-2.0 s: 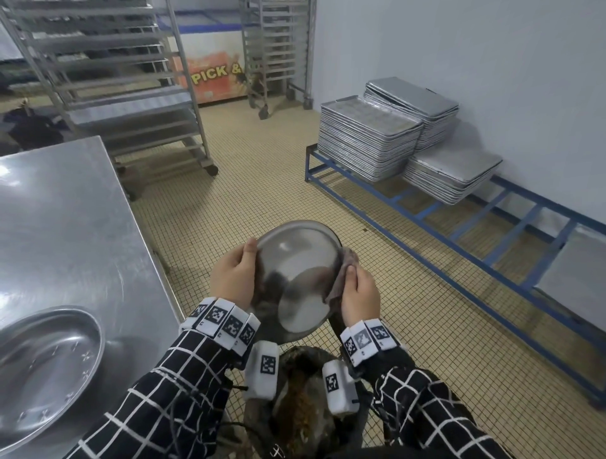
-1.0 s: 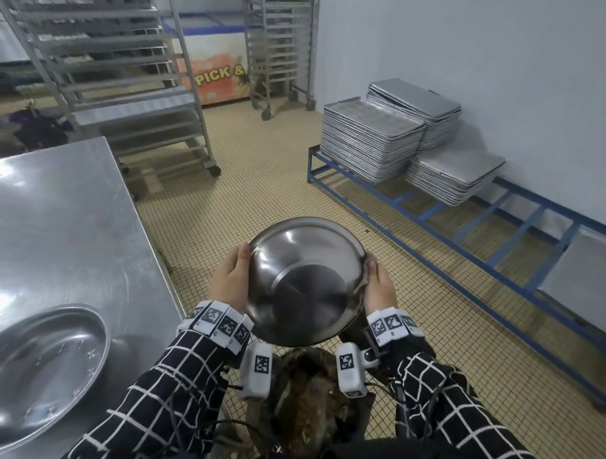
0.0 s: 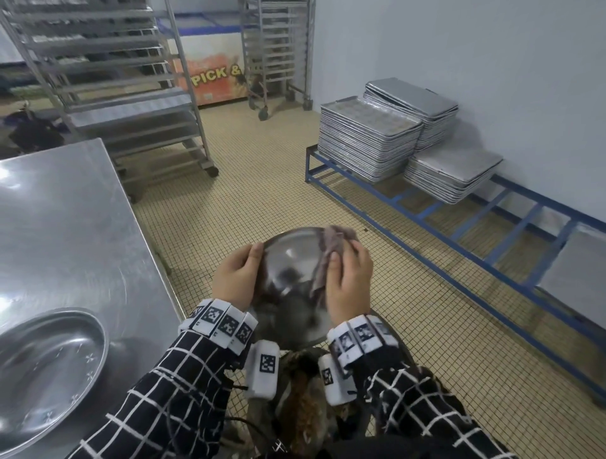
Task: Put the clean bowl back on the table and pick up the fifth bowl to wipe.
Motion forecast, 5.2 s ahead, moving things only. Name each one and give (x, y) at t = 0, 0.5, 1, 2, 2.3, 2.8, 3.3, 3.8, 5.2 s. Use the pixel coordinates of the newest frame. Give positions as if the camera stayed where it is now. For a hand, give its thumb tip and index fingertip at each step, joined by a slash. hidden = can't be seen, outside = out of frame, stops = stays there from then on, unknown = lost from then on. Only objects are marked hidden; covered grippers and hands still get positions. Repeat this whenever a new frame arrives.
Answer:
steel bowl with round sticker: (298, 286) (288, 273) (294, 268) (307, 284) (322, 260) (303, 233) (299, 260) (297, 248) (304, 196)
grey-brown cloth: (331, 251) (300, 228) (353, 254) (353, 265) (354, 272) (357, 293) (351, 259) (344, 222) (305, 270)
left hand: (259, 242)/(270, 256) (252, 229)/(261, 239) (238, 226)/(252, 239) (274, 245)/(277, 263) (291, 246)/(291, 272) (269, 256)/(260, 245) (251, 258)/(250, 271) (262, 253)/(270, 269) (274, 228)/(271, 229)
right hand: (335, 253)/(335, 245) (285, 255)/(284, 230) (356, 256)/(357, 239) (361, 256)/(353, 265) (359, 235)/(346, 248) (346, 265)/(345, 261) (358, 248)/(354, 254) (351, 232)/(347, 225) (311, 279)/(306, 264)

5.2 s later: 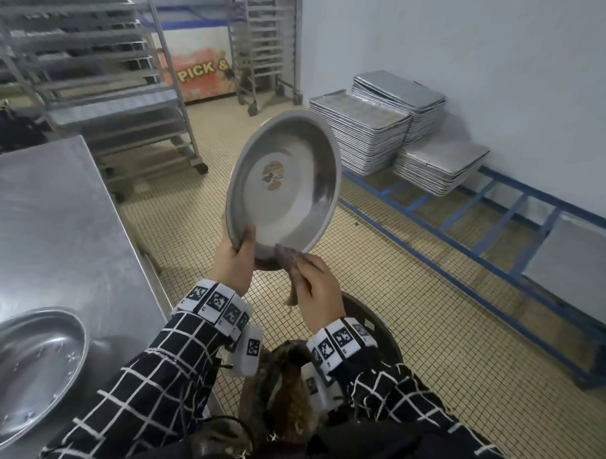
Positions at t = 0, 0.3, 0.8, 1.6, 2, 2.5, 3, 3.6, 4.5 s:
steel bowl with round sticker: (283, 188) (306, 188) (290, 184) (280, 229) (281, 196) (235, 211) (255, 215) (255, 204) (264, 220)
grey-brown cloth: (287, 262) (271, 253) (269, 250) (351, 214) (342, 234) (307, 241) (277, 255) (281, 255) (321, 251)
left hand: (253, 220)/(252, 222) (264, 222)/(279, 228) (254, 218)/(262, 216) (232, 224)/(249, 244) (258, 241)/(226, 211) (209, 234)/(211, 231) (204, 221)/(219, 225) (210, 216)/(210, 201) (231, 253)/(210, 228)
right hand: (293, 271)/(288, 256) (274, 261)/(270, 230) (273, 267)/(269, 239) (335, 215)/(345, 211) (329, 229)/(339, 226) (285, 246)/(293, 250) (266, 283)/(262, 252) (275, 274)/(266, 252) (320, 234)/(326, 235)

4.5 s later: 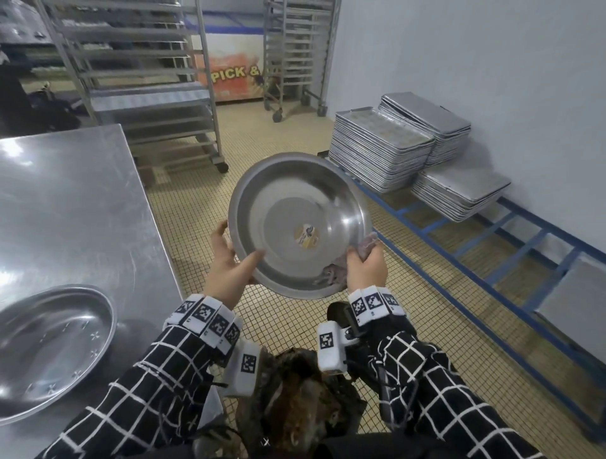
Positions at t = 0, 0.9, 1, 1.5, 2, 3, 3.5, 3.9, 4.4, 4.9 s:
steel bowl with round sticker: (298, 225) (293, 220) (289, 220) (291, 194) (294, 233) (281, 223) (294, 217) (298, 191) (288, 228) (293, 238)
grey-brown cloth: (348, 262) (273, 261) (291, 261) (284, 254) (360, 219) (329, 263) (318, 250) (280, 241) (356, 222) (361, 253)
left hand: (266, 253)/(248, 227) (247, 233)/(262, 247) (248, 235)/(255, 243) (250, 222)/(258, 224) (250, 231)/(262, 247) (252, 236)/(256, 242) (250, 220)/(260, 230) (251, 204)/(259, 204) (241, 221)/(251, 236) (252, 247)/(240, 233)
right hand: (350, 246)/(354, 247) (267, 283)/(264, 263) (286, 282)/(286, 261) (277, 275)/(273, 256) (347, 227)/(367, 212) (310, 258)/(317, 252) (303, 279)/(304, 260) (274, 272)/(272, 247) (350, 238)/(364, 216) (350, 257)/(353, 257)

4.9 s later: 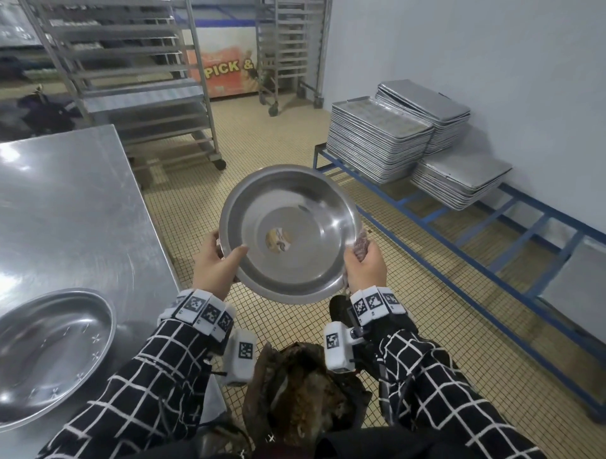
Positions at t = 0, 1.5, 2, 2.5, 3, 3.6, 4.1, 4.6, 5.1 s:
steel bowl with round sticker: (290, 234) (293, 213) (289, 240) (295, 240) (266, 204) (271, 222) (282, 202) (281, 213) (288, 227)
grey-brown cloth: (360, 246) (283, 260) (351, 235) (364, 254) (333, 260) (290, 253) (261, 249) (353, 217) (362, 242)
left hand: (248, 245)/(236, 231) (249, 220)/(259, 227) (245, 234)/(254, 246) (257, 247)/(242, 230) (244, 239)/(236, 227) (225, 219)/(236, 231) (234, 207)/(246, 210) (229, 209)/(245, 217) (243, 224)/(237, 209)
right hand: (348, 251)/(352, 251) (276, 283)/(273, 267) (343, 243)/(352, 232) (348, 255)/(352, 258) (327, 247)/(320, 268) (282, 284)/(286, 257) (255, 279)/(257, 251) (342, 234)/(360, 210) (349, 242)/(350, 242)

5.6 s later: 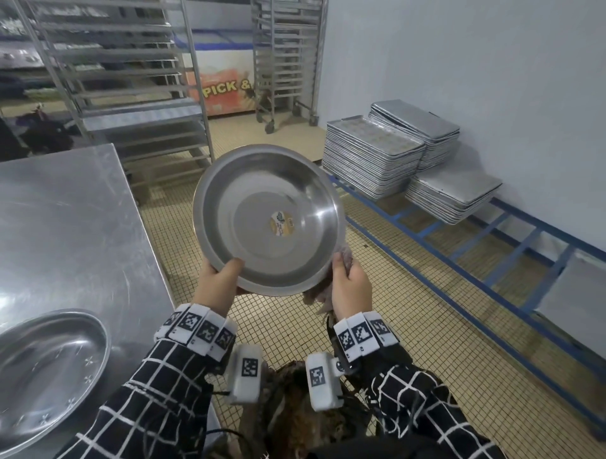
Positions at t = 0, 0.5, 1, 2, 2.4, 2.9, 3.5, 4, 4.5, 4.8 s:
steel bowl with round sticker: (269, 220) (285, 240) (272, 225) (291, 274) (295, 258) (292, 262) (284, 263) (301, 232) (298, 232) (298, 238)
grey-brown cloth: (341, 265) (261, 275) (266, 278) (357, 257) (365, 258) (362, 262) (358, 252) (370, 249) (363, 251) (367, 246)
left hand: (246, 258)/(242, 249) (238, 240)/(244, 242) (227, 232)/(232, 227) (245, 267)/(248, 261) (251, 256)/(255, 255) (240, 254)/(267, 272) (234, 239)/(252, 251) (272, 249)/(282, 258) (271, 255)/(283, 263) (264, 245)/(283, 254)
right hand: (339, 252)/(330, 265) (255, 313)/(253, 284) (263, 313)/(256, 290) (349, 260)/(352, 254) (356, 257)/(356, 256) (353, 262)/(352, 263) (349, 253)/(346, 253) (356, 245)/(361, 244) (350, 248)/(358, 245) (355, 246)/(359, 243)

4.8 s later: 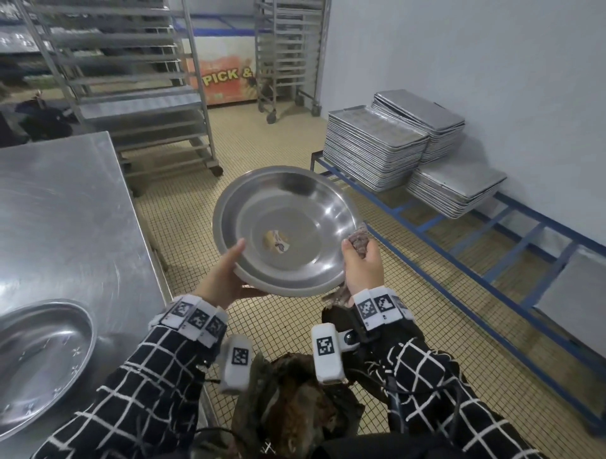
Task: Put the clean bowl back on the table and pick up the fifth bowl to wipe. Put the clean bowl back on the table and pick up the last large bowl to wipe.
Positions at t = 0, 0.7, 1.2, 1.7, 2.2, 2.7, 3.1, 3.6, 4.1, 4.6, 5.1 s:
steel bowl with round sticker: (287, 231) (282, 222) (276, 234) (271, 261) (190, 236) (33, 290) outside outside outside outside outside
grey-brown cloth: (359, 240) (346, 242) (343, 245) (344, 247) (266, 255) (140, 256) (65, 266) (49, 243) (40, 246) outside outside
left hand: (251, 238)/(272, 247) (266, 253)/(281, 265) (242, 260)/(251, 261) (210, 241)/(237, 251) (143, 265)/(158, 268) outside outside outside outside outside outside
right hand: (346, 240)/(351, 237) (335, 240)/(344, 236) (332, 245)/(338, 243) (332, 252)/(333, 248) (248, 256)/(267, 244) (119, 261)/(125, 263) (37, 275)/(62, 264) (38, 251)/(53, 255) (44, 255)/(32, 258) outside outside

